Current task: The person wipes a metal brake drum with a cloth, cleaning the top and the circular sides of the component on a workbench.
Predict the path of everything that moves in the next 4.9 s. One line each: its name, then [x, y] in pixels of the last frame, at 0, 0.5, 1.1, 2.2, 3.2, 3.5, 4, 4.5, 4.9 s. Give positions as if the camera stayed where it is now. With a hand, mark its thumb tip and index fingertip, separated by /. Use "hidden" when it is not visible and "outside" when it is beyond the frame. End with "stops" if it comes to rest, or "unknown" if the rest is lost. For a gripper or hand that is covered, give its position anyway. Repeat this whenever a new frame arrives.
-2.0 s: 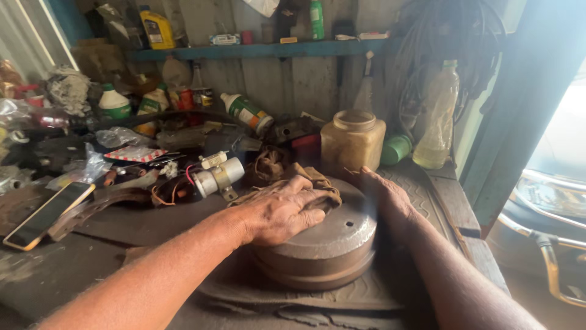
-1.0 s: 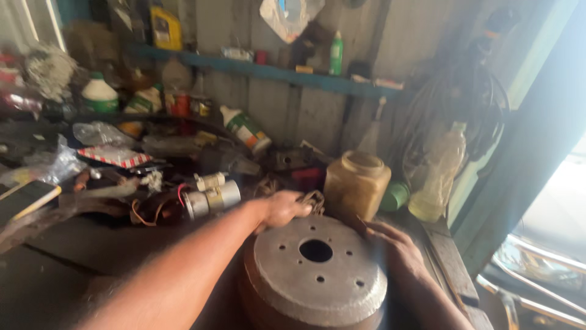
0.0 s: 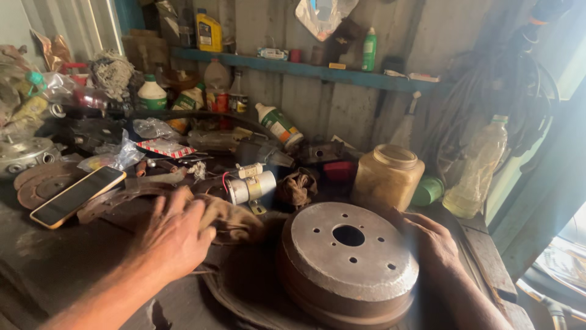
brown cleaning cloth: [229, 222] [201, 229] stops
left hand: [221, 227]/[210, 203] [315, 196]/[307, 209] [303, 186]/[313, 198] [307, 193]/[305, 199] [310, 187]/[319, 197] [327, 212]/[315, 198] [419, 238]/[379, 195] [419, 329]/[414, 249] [404, 271]/[394, 226]
right hand: [405, 222]/[399, 218] [399, 219]/[392, 217] [401, 215]/[390, 212] [387, 231]/[387, 214] [408, 199]/[380, 201] [415, 199]/[381, 203] [424, 201]/[394, 201] [408, 211]/[396, 206] [412, 211]/[395, 204]

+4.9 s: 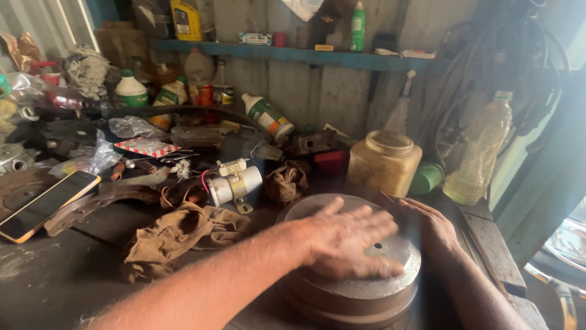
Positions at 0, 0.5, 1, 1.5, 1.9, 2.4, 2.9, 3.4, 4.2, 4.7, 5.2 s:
metal brake drum: [348, 258] [343, 252] [345, 251] [344, 252] [343, 253] [350, 259] [348, 254] [340, 247] [343, 252] [347, 247] [342, 245]
small piece of sandpaper: [389, 200] [384, 200] [385, 201] [384, 199] [383, 200] [385, 205] [386, 196] [382, 198] [381, 199] [375, 195] hidden
left hand: [397, 271]/[388, 220] [310, 230]/[298, 195] [331, 222]/[323, 194] [343, 238]/[333, 197] [348, 236]/[337, 194] [388, 237]/[355, 195] [396, 233]/[365, 189] outside/[345, 240] [298, 200]/[303, 192] [292, 224]/[295, 192] [284, 218]/[297, 193]
right hand: [407, 201]/[389, 194] [405, 204]/[392, 200] [405, 204]/[393, 199] [402, 203]/[394, 199] [401, 202]/[388, 197] [394, 213]/[383, 201] [404, 196]/[394, 193] [397, 203]/[390, 198] [393, 206]/[388, 200] [387, 202]/[381, 195] [323, 215]/[317, 199]

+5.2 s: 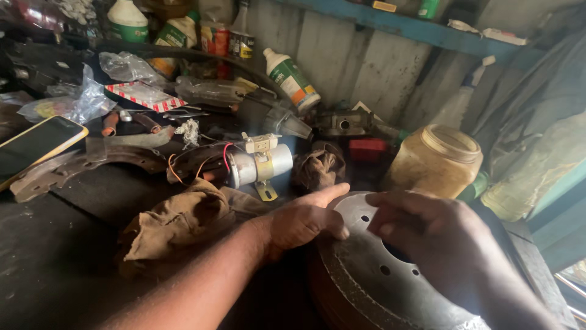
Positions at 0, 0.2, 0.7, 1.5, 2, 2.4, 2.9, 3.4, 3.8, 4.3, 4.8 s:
small piece of sandpaper: hidden hidden hidden hidden hidden [503, 266] [479, 263] [481, 261] hidden hidden hidden
left hand: [341, 233]/[344, 193] [338, 228]/[343, 194] [339, 228]/[342, 196] [338, 217]/[342, 191] [338, 218]/[338, 187] [377, 291]/[355, 210] outside/[353, 239] outside/[364, 246] outside/[357, 209] [335, 204]/[333, 180] [332, 201]/[328, 175]
right hand: [388, 234]/[376, 208] [378, 237]/[370, 223] [375, 246]/[366, 236] [386, 233]/[382, 226] [375, 271]/[370, 261] [515, 267]/[513, 258] [488, 267]/[487, 253] [490, 267]/[488, 254] [504, 265]/[497, 255] [403, 274]/[396, 257] [371, 262]/[351, 253]

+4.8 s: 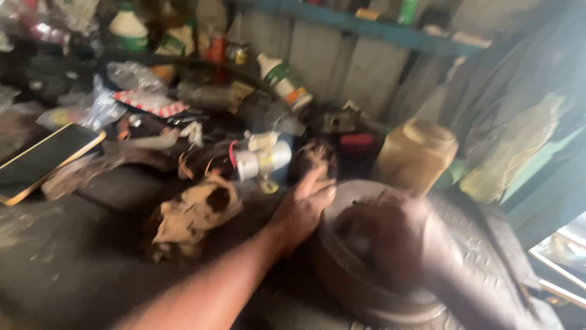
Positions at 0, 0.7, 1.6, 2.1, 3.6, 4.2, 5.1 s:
brown cleaning cloth: [194, 216] [194, 216] [194, 216] [194, 216] [369, 231] [362, 220] [388, 187]
left hand: [329, 190]/[325, 169] [329, 195]/[329, 171] [313, 191]/[312, 165] [320, 192]/[315, 169] [372, 250]/[367, 235] [371, 236]/[371, 225] [394, 198]/[390, 185]
right hand: [365, 235]/[348, 229] [351, 223]/[343, 213] [357, 246]/[342, 236] [378, 218]/[367, 216] [463, 231]/[461, 221] stops

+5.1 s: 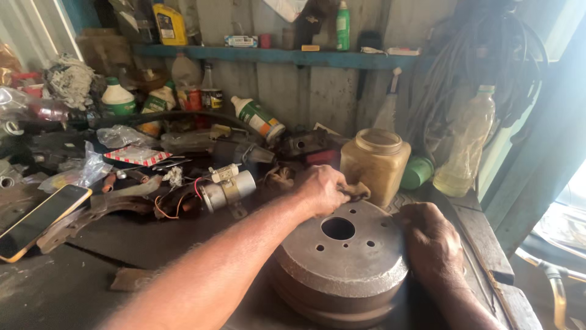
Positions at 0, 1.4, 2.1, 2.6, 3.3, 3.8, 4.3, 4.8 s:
metal brake drum: [337, 254] [337, 254] [339, 253] [342, 264] [348, 268] [352, 269] [358, 274] [372, 276]
brown cleaning cloth: [348, 191] [305, 224] [229, 230] stops
small piece of sandpaper: [397, 216] [401, 217] [405, 216] [395, 218] [332, 190] hidden hidden hidden
left hand: [348, 199]/[345, 188] [302, 252]/[310, 244] [294, 198]/[291, 206] [271, 208]/[285, 210] [277, 208]/[289, 212] [279, 210]/[290, 210] [283, 216]/[292, 217] [294, 213]/[302, 213]
right hand: [405, 219]/[407, 210] [411, 219]/[411, 212] [410, 218]/[413, 210] [405, 219]/[402, 206] [321, 211]/[316, 203] [326, 227]/[314, 221] [312, 235]/[295, 224] [291, 242]/[281, 234]

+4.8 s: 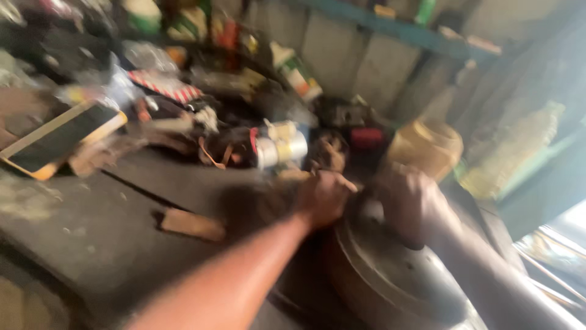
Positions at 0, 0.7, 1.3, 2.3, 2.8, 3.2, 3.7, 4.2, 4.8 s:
brown cleaning cloth: [279, 191] [279, 191] [279, 191] [279, 191] [279, 191] [279, 191] [279, 191] [279, 191] [299, 194]
small piece of sandpaper: hidden hidden hidden hidden hidden hidden hidden [466, 202] [473, 232]
left hand: [343, 193]/[347, 194] [337, 191]/[344, 195] [344, 187]/[347, 191] [343, 190]/[351, 192] [343, 189]/[350, 194] [336, 191]/[344, 193] [336, 193]/[346, 195] [340, 190]/[348, 193] [291, 199]/[300, 192]
right hand: [361, 226]/[351, 215] [383, 218]/[366, 204] [387, 216]/[377, 207] [379, 207]/[370, 192] [391, 208]/[382, 208] [395, 216]/[384, 210] [378, 204]/[369, 193] [466, 209]/[462, 197] [476, 233]/[476, 227]

